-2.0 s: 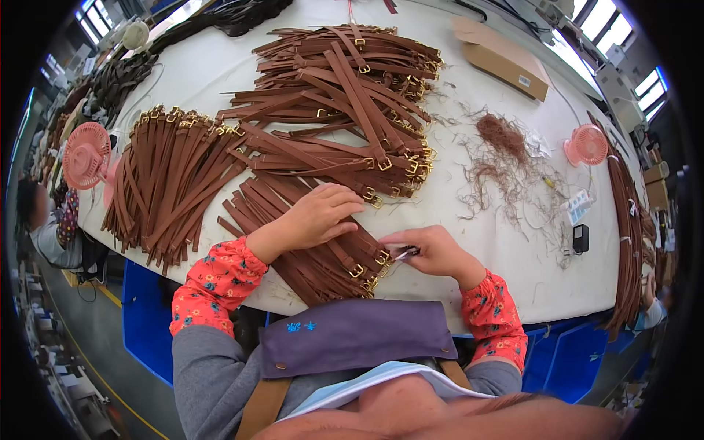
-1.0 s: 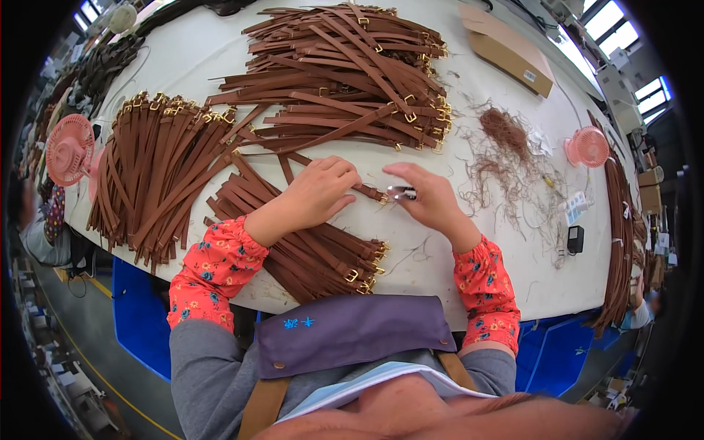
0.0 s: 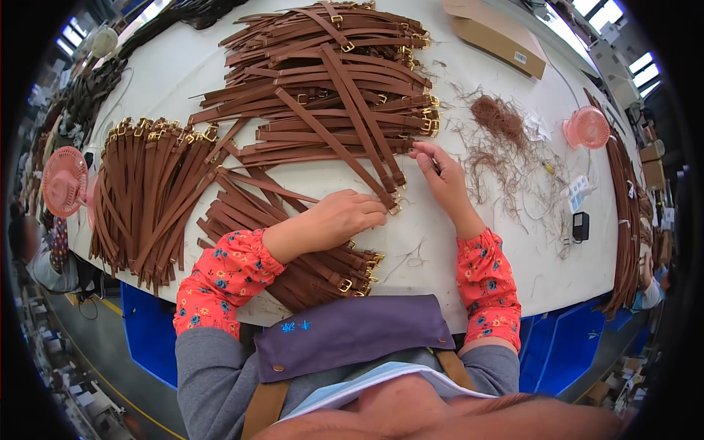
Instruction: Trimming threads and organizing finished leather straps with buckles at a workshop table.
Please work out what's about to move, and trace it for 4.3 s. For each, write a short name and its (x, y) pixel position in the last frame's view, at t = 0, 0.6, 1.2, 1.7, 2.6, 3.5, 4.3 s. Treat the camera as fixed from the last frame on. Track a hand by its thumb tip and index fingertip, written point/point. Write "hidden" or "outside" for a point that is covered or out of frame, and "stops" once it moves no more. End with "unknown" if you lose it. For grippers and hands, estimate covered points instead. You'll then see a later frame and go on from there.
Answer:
metal thread snips: (435, 165) (418, 210) (382, 210) (409, 214) (394, 222) (389, 208) (379, 227)
left hand: (367, 229)/(377, 223) (346, 230)/(353, 216) (364, 228)/(362, 224) (346, 223)/(356, 206) (361, 223)/(364, 211) (364, 233)/(374, 222) (364, 227)/(362, 223)
right hand: (418, 156)/(414, 144) (412, 214)/(403, 193) (386, 217)/(385, 203) (393, 218)/(391, 193) (389, 225)/(378, 209) (384, 210)/(382, 202) (382, 230)/(391, 226)

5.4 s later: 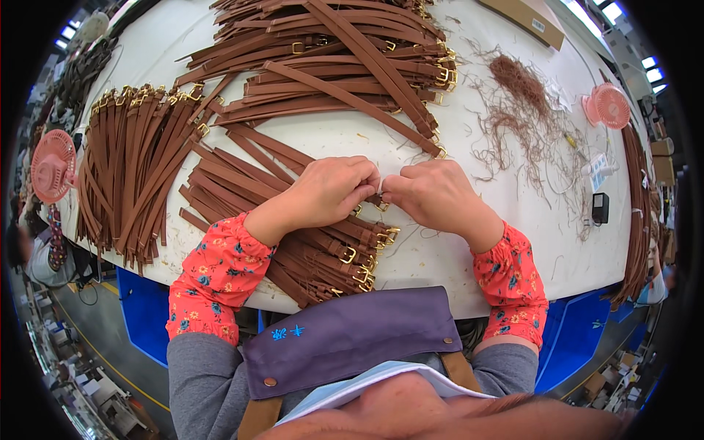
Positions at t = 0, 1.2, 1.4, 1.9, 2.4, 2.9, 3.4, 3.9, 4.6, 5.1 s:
metal thread snips: (387, 192) (394, 189) (380, 189) (378, 186) (377, 188) (379, 187) (409, 175) (379, 192) (382, 182) (392, 219)
left hand: (370, 190)/(366, 184) (359, 197)/(374, 185) (362, 193)/(365, 188) (364, 191)/(361, 187) (363, 191)/(359, 186) (362, 186)/(358, 181) (354, 192)/(374, 177) (356, 193)/(357, 188) (350, 170)/(349, 161) (351, 192)/(353, 187)
right hand: (389, 197)/(398, 190) (399, 191)/(410, 189) (390, 190)/(397, 188) (384, 192)/(388, 186) (383, 195)/(388, 186) (381, 197)/(387, 186) (402, 184)/(402, 172) (384, 194)/(387, 186) (387, 193)/(387, 182) (394, 217)/(391, 204)

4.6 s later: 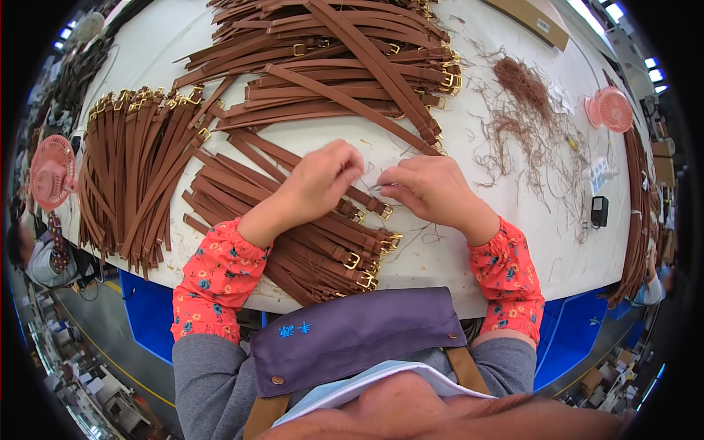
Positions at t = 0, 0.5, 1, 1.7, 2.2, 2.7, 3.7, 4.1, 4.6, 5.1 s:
metal thread snips: (384, 186) (394, 222) (404, 206) (411, 178) (387, 194) (378, 194) stops
left hand: (352, 174)/(352, 166) (354, 196)/(356, 191) (361, 209)/(368, 186) (352, 156)/(361, 140) (359, 202)/(358, 197) (354, 201)/(349, 195) stops
right hand: (389, 197)/(389, 186) (395, 220)/(393, 208) (402, 210)/(394, 199) (403, 184)/(406, 169) (395, 201)/(394, 190) (388, 198)/(385, 188) (384, 196)/(384, 189) stops

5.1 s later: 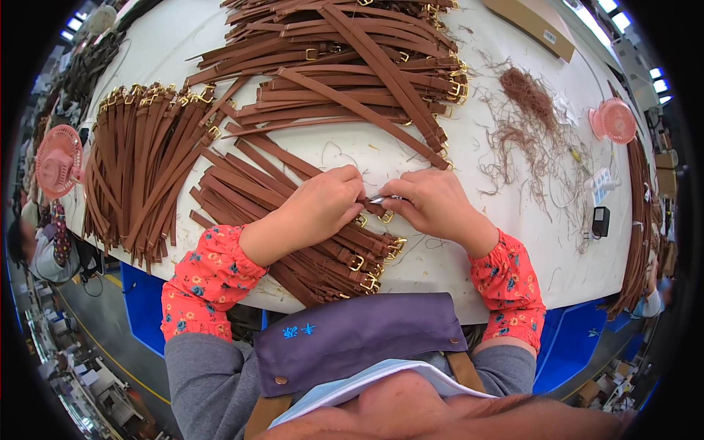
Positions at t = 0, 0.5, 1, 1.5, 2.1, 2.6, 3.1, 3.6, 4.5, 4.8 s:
metal thread snips: (382, 199) (379, 201) (376, 201) (388, 209) (387, 210) (418, 187) (428, 198) (421, 195) (392, 187) (391, 188)
brown leather strap with gold buckle: (363, 110) (363, 110) (363, 110) (363, 110) (363, 110) (363, 110) (339, 132) (304, 154) stops
left hand: (357, 207)/(356, 199) (355, 205)/(354, 198) (354, 204)/(354, 197) (363, 211)/(372, 203) (366, 209)/(367, 203) (346, 158)/(352, 148) (386, 177)/(396, 160) (369, 180)/(374, 169) (368, 190)/(375, 180) (369, 191)/(375, 182)
right hand: (388, 204)/(390, 197) (384, 206)/(393, 200) (382, 205)/(386, 199) (397, 215)/(400, 207) (393, 214)/(401, 212) (410, 196)/(415, 182) (423, 198)/(423, 187) (414, 203)/(418, 185) (403, 192)/(399, 179) (401, 193)/(398, 180)

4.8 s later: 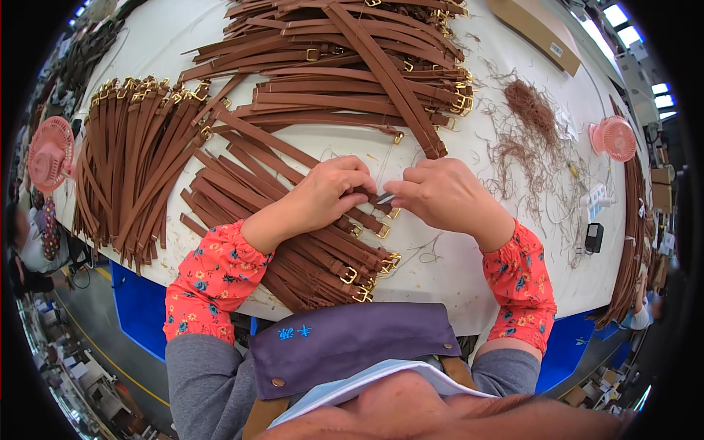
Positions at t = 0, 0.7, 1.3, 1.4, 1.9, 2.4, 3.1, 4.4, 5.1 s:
metal thread snips: (387, 198) (391, 194) (384, 196) (383, 196) (384, 196) (404, 198) (391, 208) (392, 207) (401, 193)
left hand: (364, 200)/(371, 192) (364, 200)/(371, 192) (365, 202)/(371, 194) (364, 202)/(371, 194) (364, 200)/(371, 192) (370, 207)/(379, 192) (370, 204)/(374, 200) (341, 151)/(344, 141) (372, 190)/(373, 187)
right hand: (398, 203)/(395, 191) (398, 201)/(396, 190) (394, 202)/(388, 190) (392, 202)/(387, 190) (392, 202)/(384, 189) (405, 205)/(405, 191) (400, 215)/(403, 205) (399, 215)/(399, 205) (406, 200)/(410, 192)

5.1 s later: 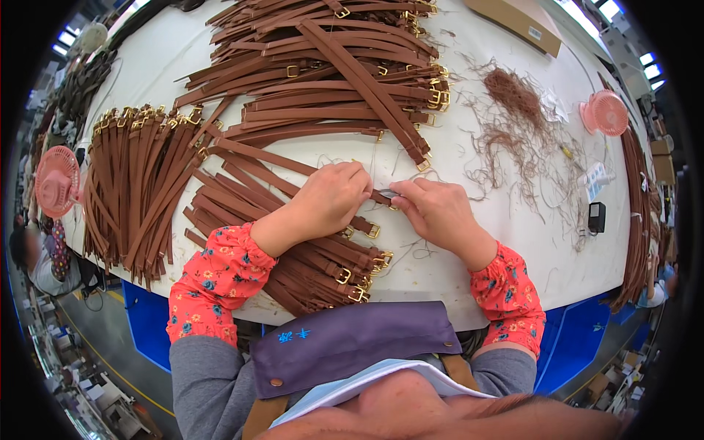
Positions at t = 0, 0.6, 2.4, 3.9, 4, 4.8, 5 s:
metal thread snips: (391, 194) (385, 193) (408, 205) hidden hidden hidden (385, 206)
brown leather strap with gold buckle: (303, 168) (300, 171) (293, 184) (304, 182) (304, 182) (301, 180) (295, 184)
left hand: (363, 194)/(362, 191) (369, 193)/(369, 188) (366, 206)/(379, 193) (315, 137)/(316, 134) (306, 127)/(308, 121) (346, 168)/(347, 165) (349, 172)/(363, 149)
right hand: (395, 200)/(398, 191) (394, 200)/(399, 192) (403, 222)/(396, 204) (371, 202)/(381, 199) (370, 202)/(381, 198) (389, 207)/(401, 204) (392, 211)/(402, 207)

